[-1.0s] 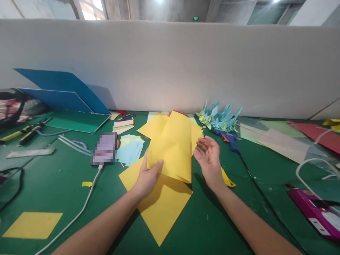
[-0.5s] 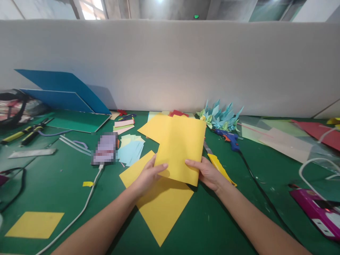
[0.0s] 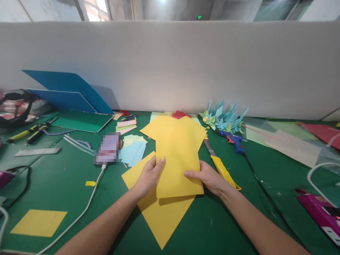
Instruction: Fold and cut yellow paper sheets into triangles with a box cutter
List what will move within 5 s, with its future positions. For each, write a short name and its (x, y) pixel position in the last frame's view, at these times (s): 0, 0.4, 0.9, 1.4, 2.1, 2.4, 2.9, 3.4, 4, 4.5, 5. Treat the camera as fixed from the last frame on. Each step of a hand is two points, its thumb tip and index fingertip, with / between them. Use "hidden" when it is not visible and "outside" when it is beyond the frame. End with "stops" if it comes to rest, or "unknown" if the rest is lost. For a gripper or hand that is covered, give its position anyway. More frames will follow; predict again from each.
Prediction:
yellow paper sheet: (178, 159) (178, 161) (178, 160) (177, 160) (170, 169) (169, 171) (171, 170) (172, 170) (165, 164) (156, 168) (156, 171)
yellow box cutter: (221, 168) (221, 168) (221, 168) (221, 168) (221, 168) (221, 168) (221, 168) (221, 168) (218, 163) (223, 161) (217, 179)
left hand: (168, 157)/(171, 157) (167, 157)/(170, 158) (167, 157)/(170, 159) (165, 156)/(167, 162) (162, 167)/(166, 159) (161, 169)/(165, 164) (159, 170)/(164, 169) (157, 171)/(161, 169) (153, 161)/(157, 156) (155, 180)/(148, 159) (145, 182)/(147, 185)
right hand: (184, 174)/(180, 162) (184, 174)/(180, 162) (183, 173)/(180, 162) (182, 173)/(180, 162) (183, 168)/(182, 153) (177, 177)/(173, 179) (182, 160)/(178, 156) (183, 161)/(179, 156) (204, 165)/(203, 151) (221, 164)/(219, 149) (219, 180)/(205, 172)

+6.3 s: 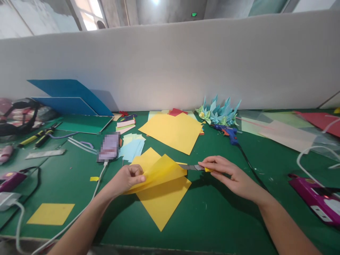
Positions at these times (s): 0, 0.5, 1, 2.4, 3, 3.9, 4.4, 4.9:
yellow paper sheet: (157, 175) (158, 184) (157, 183) (155, 184) (155, 185) stops
yellow box cutter: (207, 169) (201, 172) (201, 172) (203, 169) (202, 170) (190, 163) (187, 162) (187, 162)
left hand: (151, 178)/(133, 181) (150, 169)/(150, 175) (179, 176)/(177, 162) (181, 181)/(179, 163) (182, 186)/(182, 168) (181, 186)/(172, 161) (170, 172)/(163, 159) (164, 171)/(154, 155)
right hand: (211, 171)/(197, 166) (205, 173)/(192, 171) (203, 174)/(191, 172) (206, 172)/(195, 170) (206, 173)/(195, 171) (189, 166)/(181, 164) stops

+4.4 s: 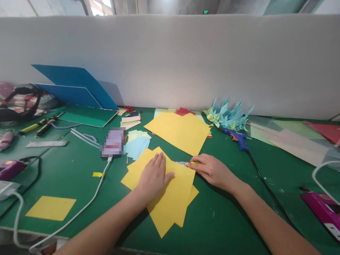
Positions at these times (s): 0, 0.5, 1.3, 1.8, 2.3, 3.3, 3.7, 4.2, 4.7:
yellow paper sheet: (180, 131) (180, 131) (180, 131) (180, 131) (180, 131) (180, 131) (179, 129) (170, 130) (167, 143)
yellow box cutter: (194, 164) (195, 164) (176, 157) (166, 152) (166, 151) (216, 154) stops
yellow cut paper sheet: (162, 227) (162, 227) (162, 227) (162, 227) (162, 227) (173, 226) stops
left hand: (176, 173)/(168, 159) (169, 171)/(159, 154) (169, 171)/(154, 152) (170, 171)/(154, 152) (170, 171)/(160, 162) (175, 173)/(170, 163) (171, 166)/(172, 159) (172, 164)/(174, 159) (152, 141)/(154, 135)
right hand: (195, 167)/(185, 165) (195, 167)/(185, 165) (177, 160)/(171, 157) (167, 154)/(162, 152) (168, 153)/(163, 150) (193, 153)/(190, 153) (194, 142)/(202, 149) (189, 136)/(194, 141) (187, 169)/(175, 171)

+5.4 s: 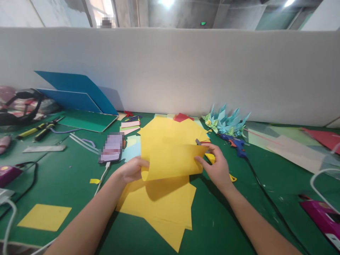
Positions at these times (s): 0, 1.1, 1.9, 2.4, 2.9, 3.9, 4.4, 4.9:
yellow paper sheet: (171, 157) (179, 187) (176, 164) (179, 173) (178, 174) (180, 178) stops
left hand: (154, 168)/(161, 161) (151, 142)/(162, 157) (166, 155)/(164, 159) (171, 162)/(168, 164) (171, 163)/(169, 164) (166, 165)/(169, 162) (164, 166)/(167, 163) (164, 167)/(167, 162)
right hand: (196, 155)/(200, 148) (193, 157)/(197, 160) (200, 154)/(188, 149) (185, 168)/(182, 158) (184, 169)/(182, 159) (184, 165)/(189, 156) stops

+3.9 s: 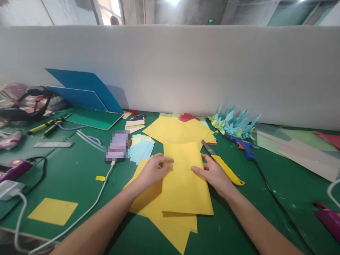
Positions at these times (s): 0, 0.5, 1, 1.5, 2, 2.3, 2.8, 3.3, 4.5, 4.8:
yellow paper sheet: (185, 178) (184, 178) (183, 178) (184, 180) (184, 180) (184, 180) (177, 179) (174, 179) (172, 170) (172, 170)
left hand: (171, 164)/(174, 162) (168, 166)/(172, 163) (169, 167)/(172, 162) (168, 166)/(174, 160) (167, 167)/(172, 154) (167, 167)/(170, 155) (162, 168)/(169, 164) (156, 168)/(163, 172) (165, 176)/(160, 163) (165, 176)/(159, 163)
right hand: (190, 166)/(195, 157) (189, 167)/(194, 156) (190, 167)/(194, 155) (189, 167)/(194, 155) (189, 167)/(194, 155) (189, 167)/(194, 155) (186, 171)/(193, 153) (184, 177)/(187, 181) (187, 162)/(188, 166) (185, 166)/(187, 171)

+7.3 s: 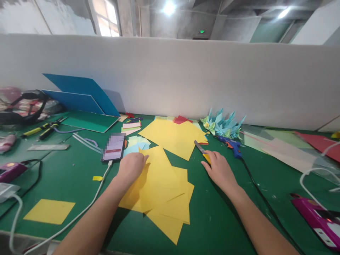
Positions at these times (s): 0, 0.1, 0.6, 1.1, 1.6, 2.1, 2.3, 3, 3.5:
yellow paper sheet: (159, 177) (159, 172) (157, 171) (157, 166) (159, 165) (155, 170) (153, 172) stops
yellow box cutter: (207, 157) (208, 157) (209, 156) (206, 162) (204, 175) (203, 173) (200, 173) stops
left hand: (146, 155)/(141, 164) (145, 153)/(143, 163) (163, 175)/(164, 162) (166, 195)/(168, 174) (166, 161)/(166, 165) (165, 156)/(163, 167) (168, 158)/(171, 159) (171, 166)/(175, 161) (171, 169)/(175, 160)
right hand: (203, 159)/(203, 152) (206, 160)/(204, 152) (207, 159)/(206, 147) (205, 165)/(200, 153) (205, 176)/(199, 173) (206, 175)/(195, 173) (203, 175)/(192, 173) (200, 177)/(188, 174) (199, 176)/(187, 173)

